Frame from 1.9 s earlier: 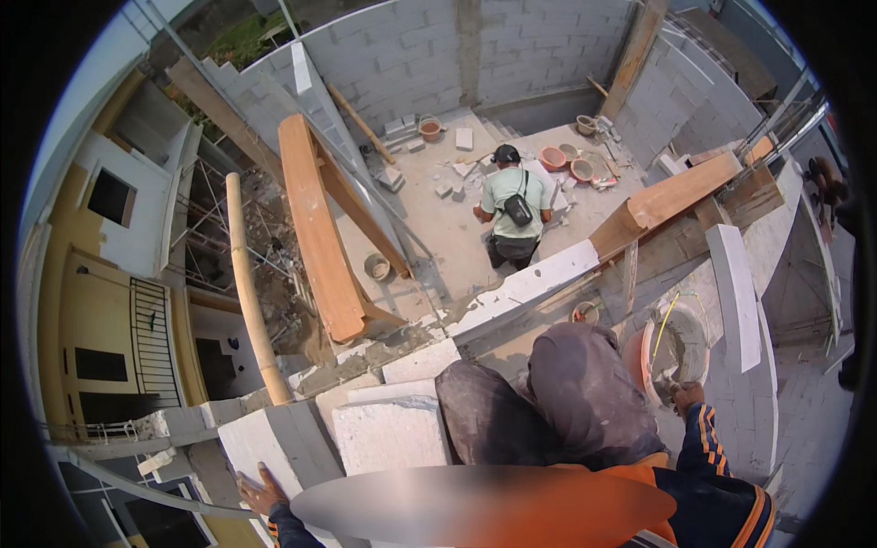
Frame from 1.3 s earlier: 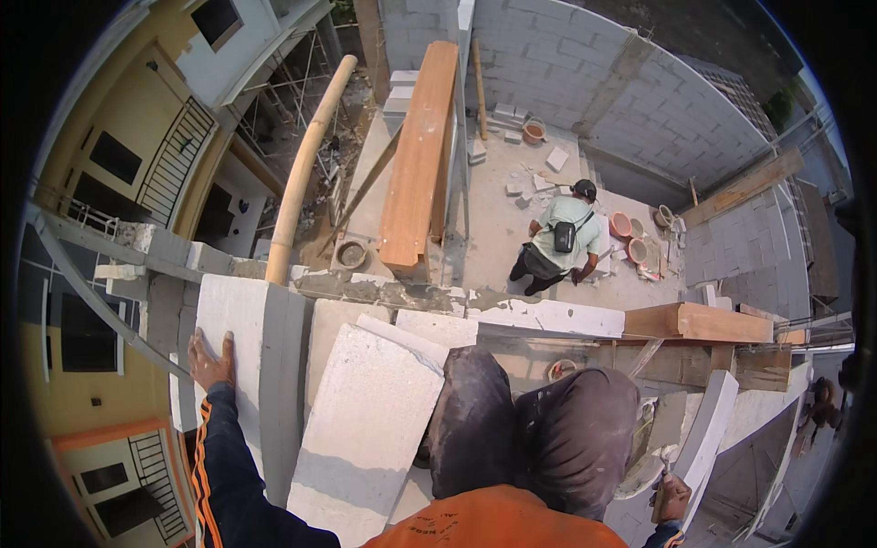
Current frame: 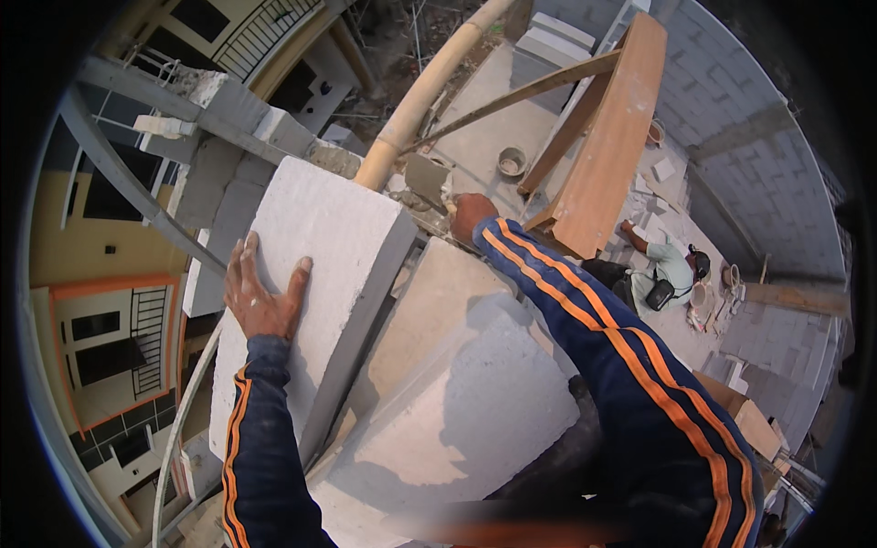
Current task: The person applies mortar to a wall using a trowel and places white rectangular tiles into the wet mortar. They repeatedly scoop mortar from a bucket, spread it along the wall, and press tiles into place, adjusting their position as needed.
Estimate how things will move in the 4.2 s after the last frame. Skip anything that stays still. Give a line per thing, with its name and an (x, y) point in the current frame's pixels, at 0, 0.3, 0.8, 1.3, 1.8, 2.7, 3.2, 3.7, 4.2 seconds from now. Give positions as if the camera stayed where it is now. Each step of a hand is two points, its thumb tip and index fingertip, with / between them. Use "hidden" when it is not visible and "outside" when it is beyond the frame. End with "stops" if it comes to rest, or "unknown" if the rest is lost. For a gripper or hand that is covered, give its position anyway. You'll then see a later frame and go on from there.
mortar trowel with wooden handle: (434, 188) (444, 208) (478, 233) (506, 250) (517, 253) (655, 527) (620, 515) (650, 515) (692, 500)
left hand: (301, 265)/(252, 236) (299, 264)/(252, 236) (298, 264)/(252, 235) (300, 263)/(251, 234) (291, 259)/(249, 232) (310, 229)/(269, 202) (272, 233)/(235, 213) (287, 239)/(243, 217) (292, 241)/(245, 219)
right hand: (456, 218)/(456, 211) (463, 224)/(470, 221) (499, 254)/(500, 249) (534, 277)/(531, 262) (575, 305)/(559, 272) outside (627, 520)/(619, 528) (632, 532)/(620, 541) (668, 526)/(656, 534)

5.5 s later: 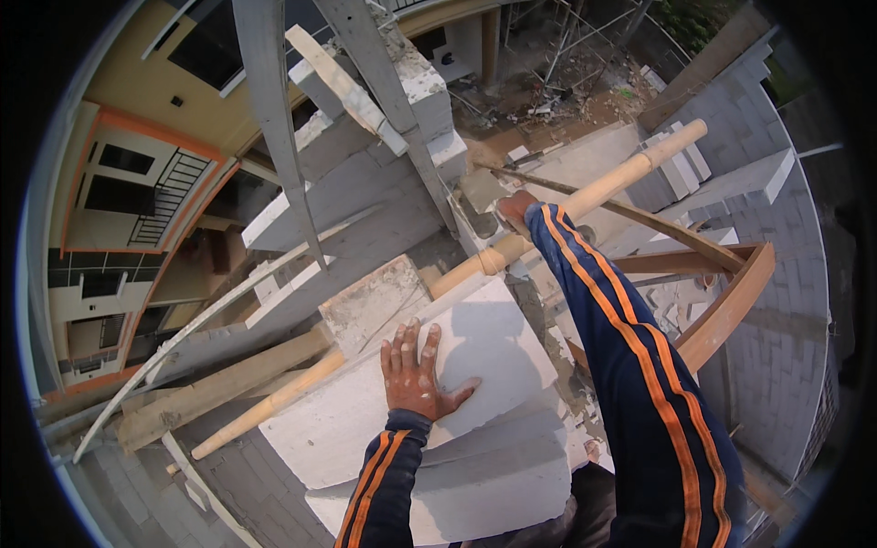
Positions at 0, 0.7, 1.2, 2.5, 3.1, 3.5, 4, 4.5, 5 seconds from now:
mortar trowel with wooden handle: (486, 195) (464, 129) (493, 193) (602, 223) outside outside outside outside outside
right hand: (508, 218)/(512, 217) (445, 129)/(449, 125) (501, 195)/(498, 187) (652, 323)/(639, 295) outside outside outside outside outside

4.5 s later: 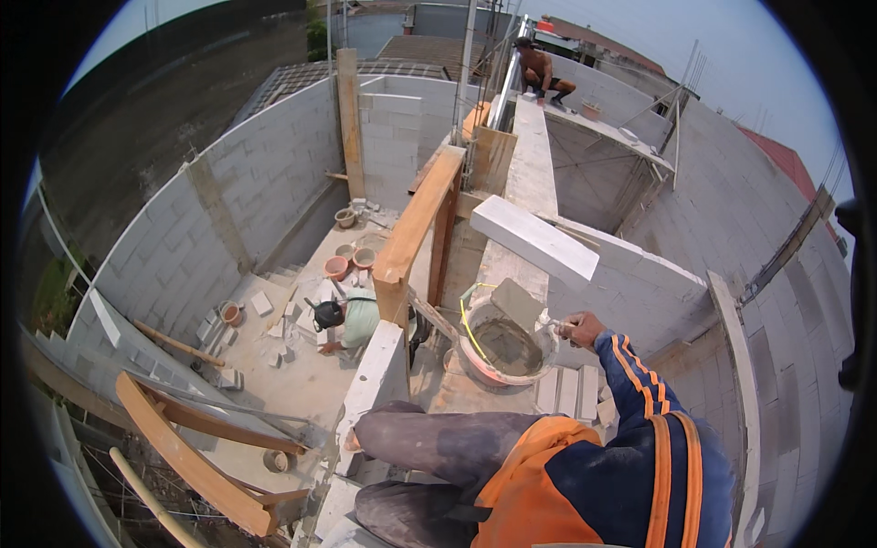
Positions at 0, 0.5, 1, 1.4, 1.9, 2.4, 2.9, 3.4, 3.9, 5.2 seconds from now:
mortar trowel with wooden handle: (530, 311) (358, 318) (221, 546) outside outside hidden (235, 487) (527, 307) (536, 365) hidden
right hand: (555, 330)/(560, 335) (415, 320)/(424, 315) (221, 523)/(228, 513) outside outside unknown

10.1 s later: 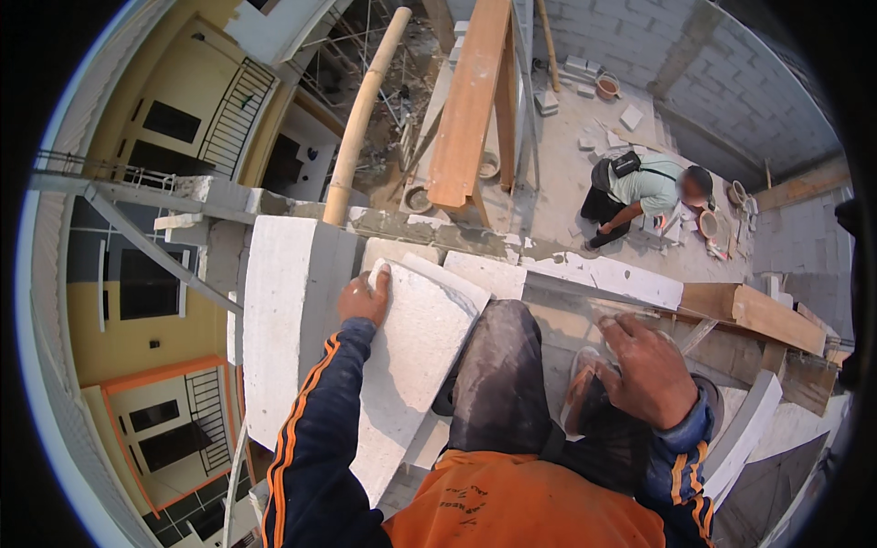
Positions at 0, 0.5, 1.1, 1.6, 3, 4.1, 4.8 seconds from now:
small white rectangular block: hidden hidden hidden hidden (612, 187) (594, 172) (627, 209)
right hand: (603, 365)/(605, 321) (720, 319)/(724, 281) (692, 299)/(694, 273) (685, 301)/(686, 275) (652, 243)/(656, 241) (630, 160)/(623, 174) (654, 195)/(651, 205)

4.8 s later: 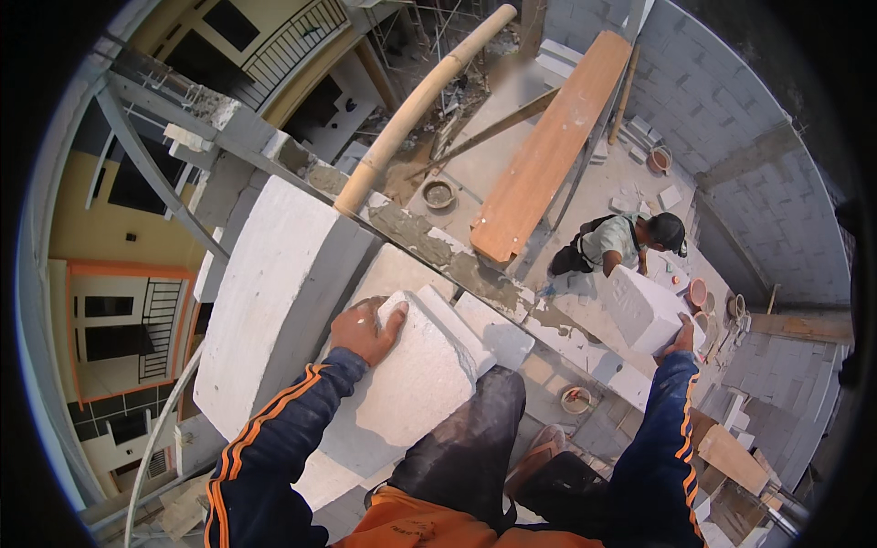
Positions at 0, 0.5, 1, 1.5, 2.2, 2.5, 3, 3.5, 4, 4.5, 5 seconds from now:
small white rectangular block: (648, 311) (714, 271) (424, 121) (403, 192) (401, 210) (396, 210) stops
left hand: (403, 310)/(381, 302) (298, 249)/(275, 216) (301, 261)/(278, 224) stops
right hand: (679, 310)/(670, 314) (739, 270)/(786, 232) (387, 113)/(405, 35) (387, 203)/(381, 158) (386, 229)/(373, 190) (381, 229)/(367, 188) (382, 228)/(367, 190) (379, 225)/(370, 192) (376, 225)/(367, 196) (374, 225)/(370, 195) (380, 221)/(375, 192)

